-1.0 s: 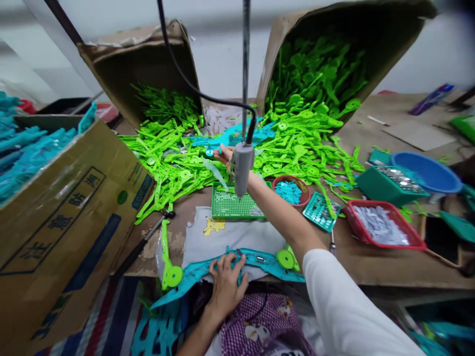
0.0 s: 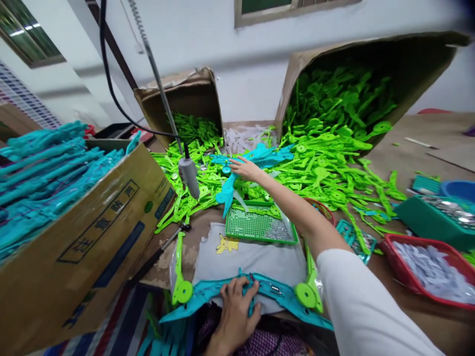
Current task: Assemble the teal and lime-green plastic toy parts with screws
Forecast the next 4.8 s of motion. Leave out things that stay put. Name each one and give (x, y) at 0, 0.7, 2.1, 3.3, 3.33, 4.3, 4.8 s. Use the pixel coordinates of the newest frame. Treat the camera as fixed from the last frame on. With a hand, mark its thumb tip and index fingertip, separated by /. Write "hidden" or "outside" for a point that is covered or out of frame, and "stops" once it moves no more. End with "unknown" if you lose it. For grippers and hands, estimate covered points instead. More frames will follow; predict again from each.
long teal toy cover shell: (232, 180) (272, 211) (266, 273) (245, 287) (245, 287) (246, 288) (245, 284)
teal toy base with lime-green arms: (245, 289) (245, 291) (249, 292) (248, 298) (248, 298) (247, 299) (246, 295)
left hand: (258, 302)/(258, 282) (257, 305)/(259, 285) (259, 306)/(260, 289) (274, 323)/(256, 283) stops
right hand: (242, 177)/(231, 173) (254, 215)/(258, 211) (307, 297)/(295, 268) (278, 296)/(268, 278) (279, 297)/(269, 279) (321, 326)/(304, 296) (325, 320)/(304, 293)

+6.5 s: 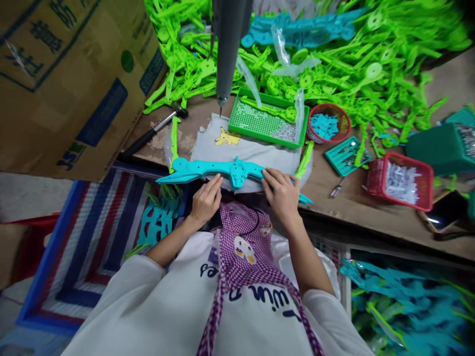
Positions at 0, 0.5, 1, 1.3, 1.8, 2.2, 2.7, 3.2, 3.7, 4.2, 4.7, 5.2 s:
left hand: (219, 190)/(224, 178) (218, 189)/(225, 178) (216, 187)/(223, 177) (215, 187)/(223, 175) (220, 177)/(223, 174) (221, 173)/(226, 173) (223, 172)/(227, 174) (224, 173)/(226, 174) (225, 172)/(225, 174) (217, 189)/(219, 178) stops

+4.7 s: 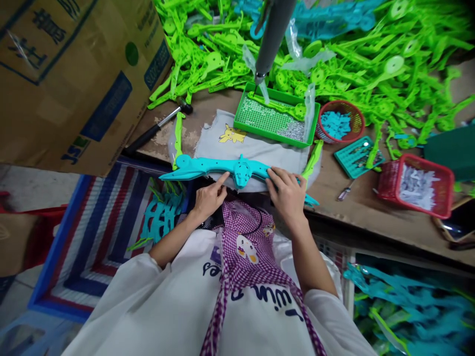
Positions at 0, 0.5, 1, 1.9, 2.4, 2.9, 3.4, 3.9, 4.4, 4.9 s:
grey electric screwdriver: (273, 33) (273, 33) (273, 33) (273, 33) (273, 33) (273, 33) outside (308, 42) stops
left hand: (222, 188)/(226, 174) (222, 187)/(225, 175) (201, 175)/(201, 163) (223, 172)/(225, 162) (225, 169)/(228, 159) (229, 172)/(234, 165) stops
right hand: (267, 179)/(265, 170) (266, 180)/(265, 171) (267, 180)/(263, 171) (271, 173)/(269, 163) (244, 163)/(244, 148) (239, 179)/(239, 162) (284, 20)/(287, 4) (290, 32)/(277, 59) (289, 43)/(275, 63) (290, 37)/(276, 60)

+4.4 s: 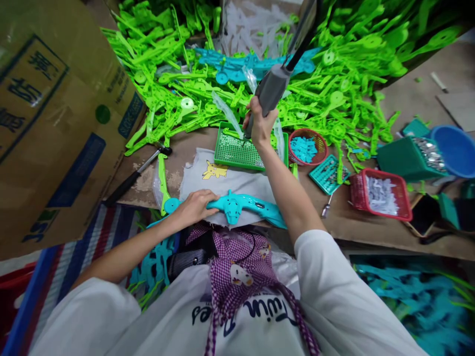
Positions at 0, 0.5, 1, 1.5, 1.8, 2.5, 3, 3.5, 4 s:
grey electric screwdriver: (269, 96) (268, 96) (309, 91) (264, 157) (239, 170) (292, 102) (265, 95) (266, 95) (306, 172)
left hand: (216, 210)/(220, 201) (217, 210)/(220, 201) (216, 209)/(220, 201) (217, 209)/(221, 202) (216, 209)/(219, 203) (223, 207)/(228, 198) stops
right hand: (252, 102)/(243, 111) (252, 99)/(243, 110) (292, 99)/(263, 111) (247, 173)/(233, 172) (216, 189)/(221, 187) (274, 104)/(259, 121) (253, 99)/(239, 108) (253, 98)/(238, 109) (290, 189)/(263, 184)

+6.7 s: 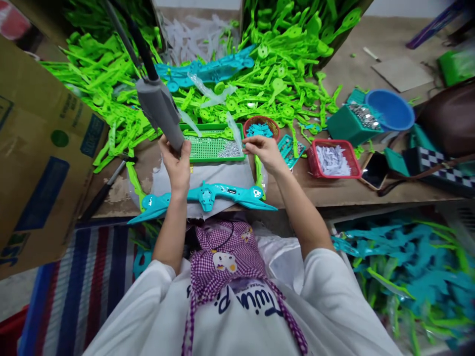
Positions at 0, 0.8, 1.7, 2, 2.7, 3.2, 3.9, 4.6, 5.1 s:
grey electric screwdriver: (161, 113) (151, 108) (131, 91) (131, 91) (131, 91) (196, 99) (202, 95) (244, 155) (238, 161)
small teal plastic cap: (244, 145) (232, 185) (224, 193) hidden hidden hidden hidden hidden hidden
left hand: (188, 143)/(174, 133) (181, 155)/(170, 135) (189, 204)/(189, 194) stops
right hand: (246, 143)/(245, 140) (232, 182)/(230, 182) (227, 194)/(228, 199) (229, 195)/(225, 190) (168, 124)/(176, 92) (176, 102)/(183, 117) (181, 96)/(184, 106) (227, 169)/(220, 166) (217, 179)/(219, 180)

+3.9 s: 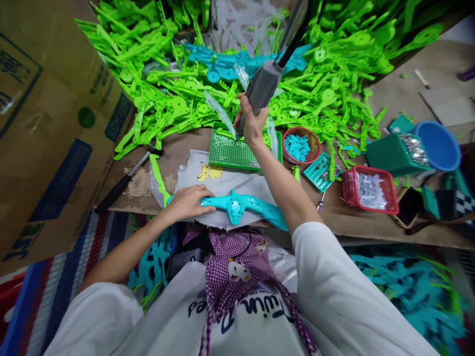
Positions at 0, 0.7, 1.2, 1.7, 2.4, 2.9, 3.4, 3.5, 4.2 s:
grey electric screwdriver: (260, 93) (323, 184) (303, 185) (283, 96) (280, 94) (338, 185) (315, 187) (315, 189) (350, 177)
right hand: (240, 91)/(231, 100) (296, 195)/(274, 184) (273, 200)/(262, 196) (262, 97)/(248, 110) (264, 95)/(250, 97) (305, 199)/(282, 186) (288, 199)/(273, 191) (285, 200)/(273, 195) (296, 183)/(283, 180)

